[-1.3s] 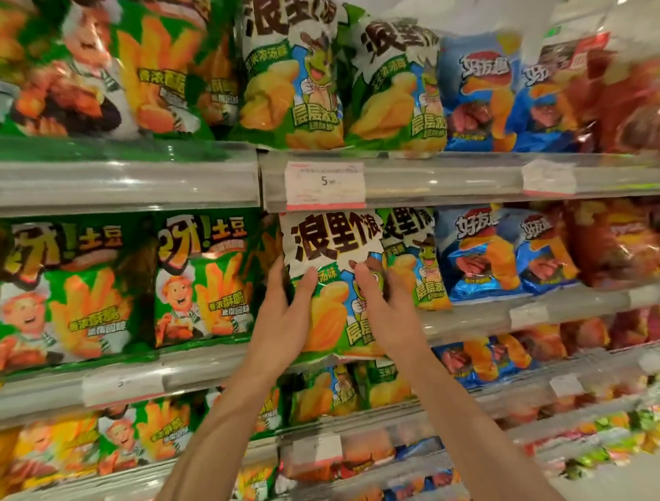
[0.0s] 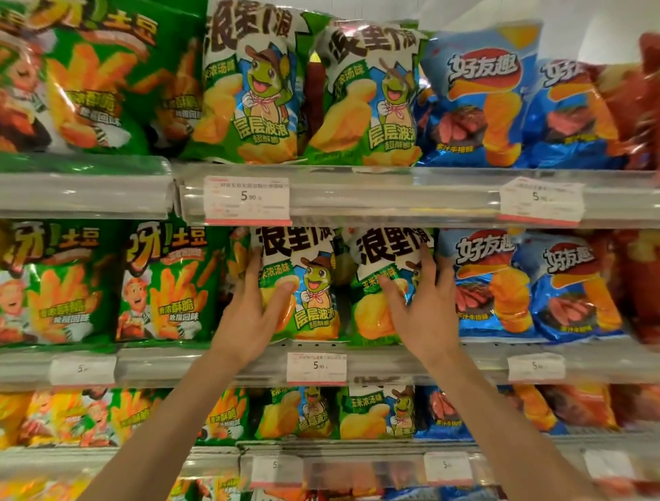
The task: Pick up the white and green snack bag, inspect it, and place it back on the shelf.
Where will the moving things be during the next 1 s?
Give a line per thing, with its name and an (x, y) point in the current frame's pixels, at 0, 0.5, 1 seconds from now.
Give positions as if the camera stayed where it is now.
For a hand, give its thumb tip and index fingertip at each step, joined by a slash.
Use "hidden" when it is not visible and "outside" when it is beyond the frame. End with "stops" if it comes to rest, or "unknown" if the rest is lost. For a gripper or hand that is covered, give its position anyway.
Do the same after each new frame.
left hand: (292, 280)/(258, 246) (308, 283)/(291, 249) (306, 285)/(286, 249)
right hand: (382, 277)/(423, 247) (369, 278)/(397, 251) (362, 278)/(397, 247)

